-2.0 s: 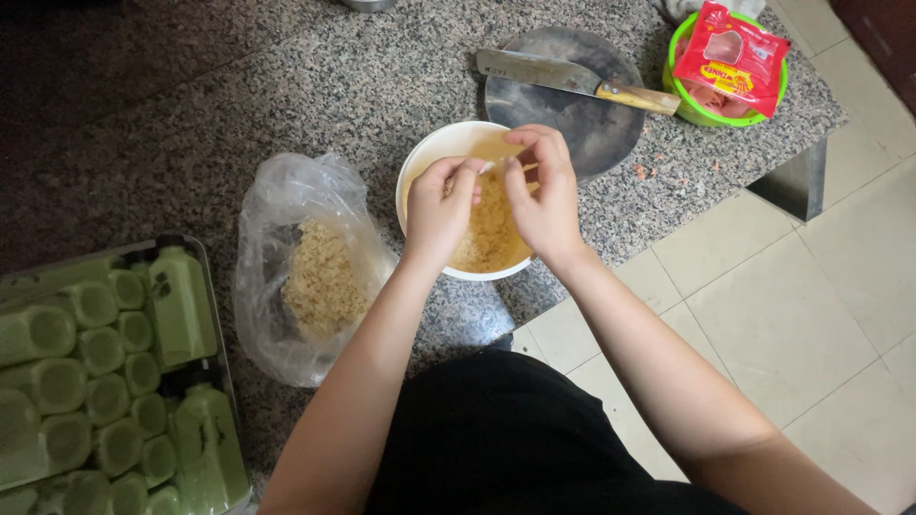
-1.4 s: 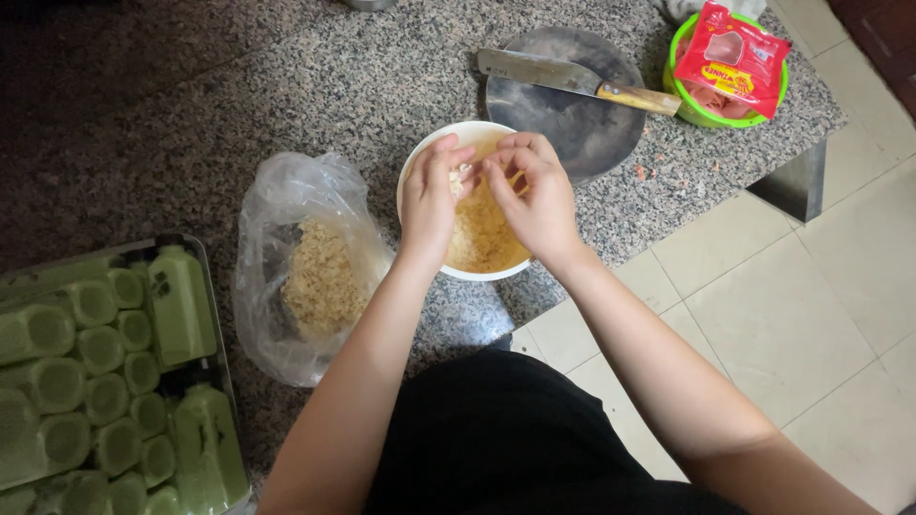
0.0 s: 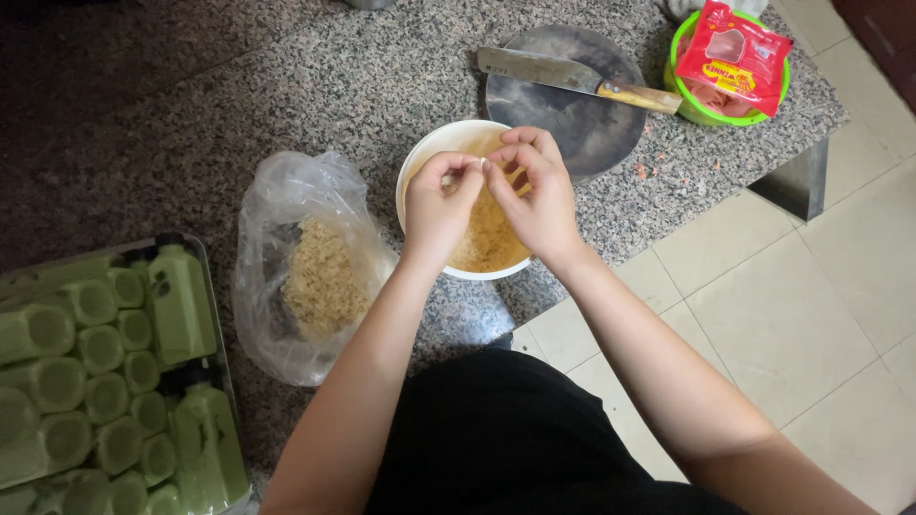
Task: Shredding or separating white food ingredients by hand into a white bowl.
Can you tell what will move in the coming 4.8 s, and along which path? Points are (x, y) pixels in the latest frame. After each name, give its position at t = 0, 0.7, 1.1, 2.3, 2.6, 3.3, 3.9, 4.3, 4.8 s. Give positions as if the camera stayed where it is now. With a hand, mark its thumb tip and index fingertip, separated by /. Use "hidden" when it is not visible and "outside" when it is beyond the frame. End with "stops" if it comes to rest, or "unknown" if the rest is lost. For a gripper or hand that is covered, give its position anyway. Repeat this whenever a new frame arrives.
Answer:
clump of white food shreds: (481, 163) (481, 163) (480, 163) (480, 160) (481, 159) (447, 179) (452, 183) (460, 188) (479, 160)
left hand: (480, 168)/(481, 163) (482, 172)/(481, 170) (483, 170)/(482, 167) (476, 170)/(474, 167) (475, 169)/(472, 166) (466, 165)/(471, 157) (417, 139)/(448, 130) (437, 137)/(450, 127) (476, 171)/(479, 151)
right hand: (487, 165)/(491, 161) (497, 158)/(492, 157) (488, 166)/(489, 165) (504, 155)/(504, 160) (508, 151)/(507, 156) (505, 156)/(497, 153) (467, 188)/(467, 168) (466, 188)/(464, 179) (487, 159)/(486, 157)

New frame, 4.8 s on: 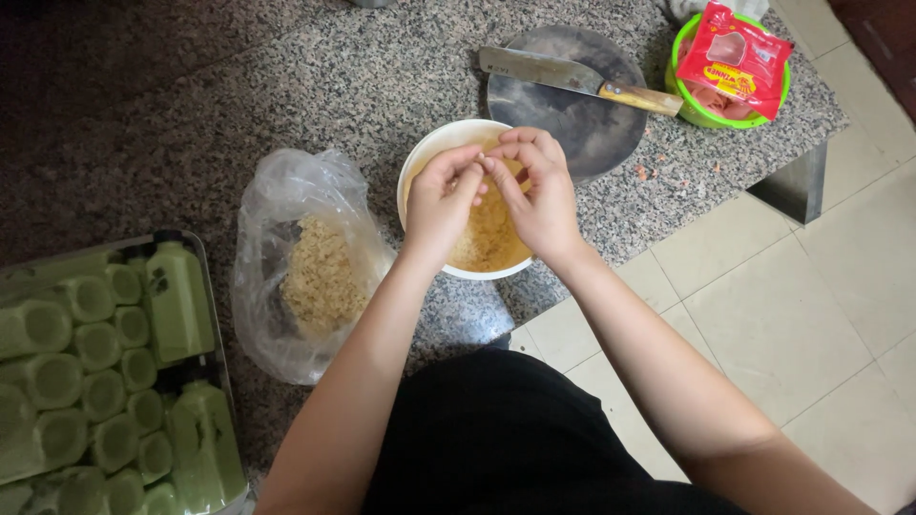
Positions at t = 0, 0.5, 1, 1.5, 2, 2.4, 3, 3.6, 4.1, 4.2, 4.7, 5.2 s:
right hand: (488, 158)/(487, 157) (493, 155)/(491, 156) (488, 166)/(487, 167) (488, 163)/(489, 160) (488, 164)/(487, 161) (506, 155)/(507, 155) (488, 163)/(489, 162) (505, 154)/(504, 158) (493, 159)/(490, 161) (487, 162)/(490, 161) (505, 153)/(504, 157) (487, 162)/(488, 163)

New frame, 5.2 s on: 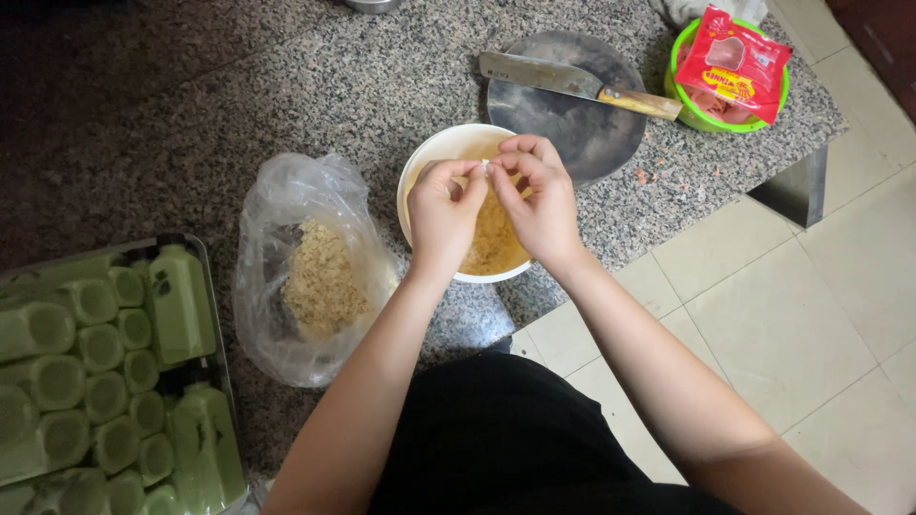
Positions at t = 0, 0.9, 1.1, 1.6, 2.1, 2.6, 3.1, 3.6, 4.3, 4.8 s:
clump of white food shreds: (484, 166) (484, 161) (478, 171) (467, 179) (457, 187) (477, 171) (472, 169) (474, 169) (457, 171) (484, 164)
left hand: (485, 173)/(483, 170) (480, 174)/(481, 165) (480, 173)/(478, 167) (455, 150)/(481, 162) (427, 148)/(441, 134) (477, 174)/(476, 150) (468, 174)/(465, 144) (474, 174)/(468, 146) (454, 173)/(464, 152) (484, 173)/(482, 166)
right hand: (488, 167)/(489, 168) (503, 162)/(505, 160) (502, 165)/(501, 157) (497, 164)/(495, 155) (467, 202)/(471, 181) (487, 181)/(490, 176) (511, 164)/(512, 161) (485, 176)/(488, 171) (508, 158)/(507, 158) (504, 160)/(504, 161)

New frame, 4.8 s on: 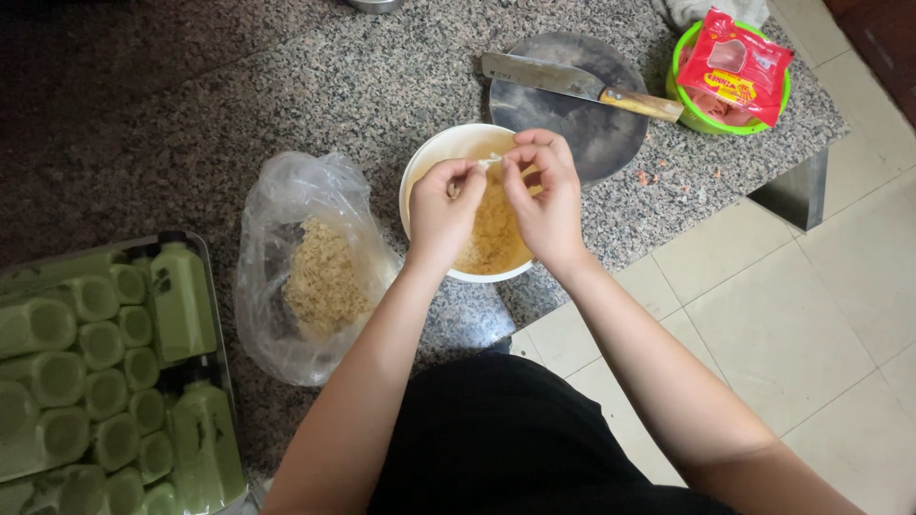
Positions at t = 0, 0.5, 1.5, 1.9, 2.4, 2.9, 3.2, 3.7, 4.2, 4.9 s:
clump of white food shreds: (485, 163) (483, 165) (448, 182) (460, 187) (467, 182) (474, 168) (480, 164) (494, 159) (492, 153) (508, 156)
left hand: (485, 173)/(483, 166) (487, 173)/(485, 167) (466, 161)/(467, 157) (435, 147)/(459, 143) (453, 163)/(461, 143) (474, 176)/(471, 152) (473, 175)/(469, 148) (467, 171)/(466, 149) (464, 178)/(466, 148) (489, 171)/(492, 160)
right hand: (505, 159)/(505, 160) (489, 167)/(492, 160) (514, 155)/(510, 162) (490, 172)/(494, 162) (479, 190)/(481, 182) (495, 177)/(496, 177) (503, 171)/(503, 171) (523, 157)/(519, 159) (507, 157)/(504, 159) (553, 150)/(543, 159)

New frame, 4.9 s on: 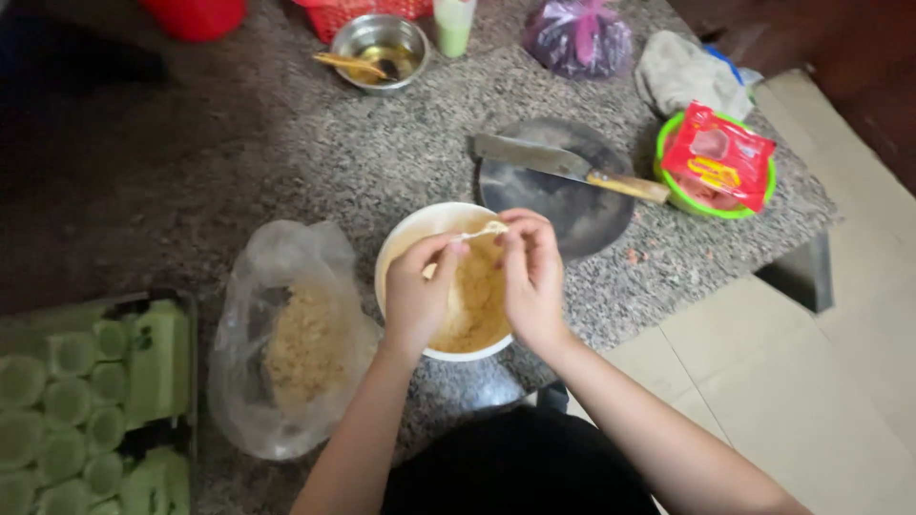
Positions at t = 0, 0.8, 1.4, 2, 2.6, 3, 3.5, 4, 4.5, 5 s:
clump of white food shreds: (472, 236) (430, 285) (426, 287) (418, 283) (425, 281) (428, 284) (418, 281) (414, 282) (430, 285) (427, 287)
left hand: (456, 248)/(460, 238) (455, 269)/(459, 261) (447, 265)/(448, 260) (436, 261)/(436, 258) (447, 261)/(446, 255) (450, 265)/(448, 259) (436, 262)/(435, 257) (432, 258)/(431, 256) (453, 261)/(452, 257) (451, 264)/(451, 259)
right hand: (512, 233)/(504, 240) (478, 261)/(473, 266) (460, 261)/(455, 258) (484, 249)/(483, 255) (459, 263)/(456, 257) (458, 261)/(458, 259) (479, 250)/(475, 251) (484, 241)/(483, 244) (464, 257)/(464, 258) (458, 262)/(459, 258)

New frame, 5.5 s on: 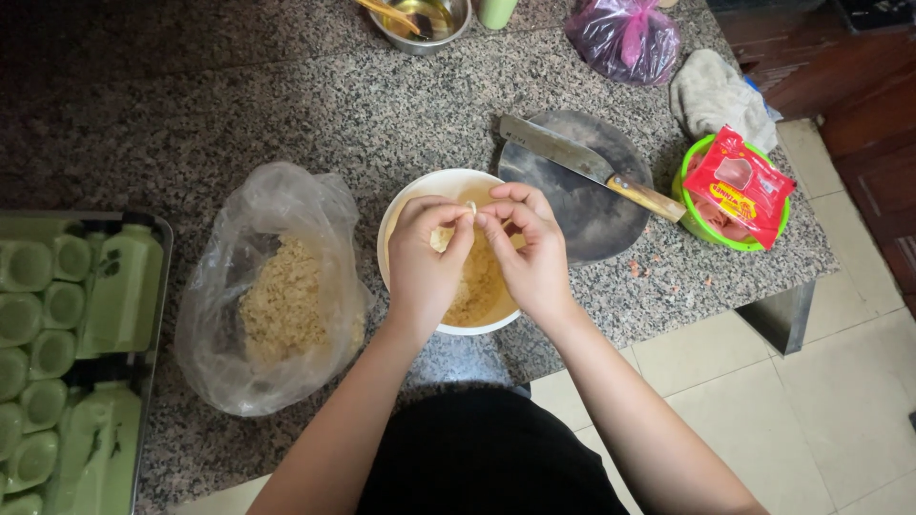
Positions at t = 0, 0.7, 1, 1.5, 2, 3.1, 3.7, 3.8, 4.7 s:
left hand: (468, 220)/(470, 213) (471, 220)/(469, 217) (469, 219)/(468, 217) (469, 220)/(466, 217) (470, 221)/(467, 220) (448, 206)/(447, 207) (473, 219)/(468, 216) stops
right hand: (480, 216)/(481, 215) (482, 219)/(483, 220) (480, 218)/(479, 219) (478, 217)/(479, 218) (479, 219)/(480, 220) (511, 200)/(507, 203) (480, 214)/(482, 214) stops

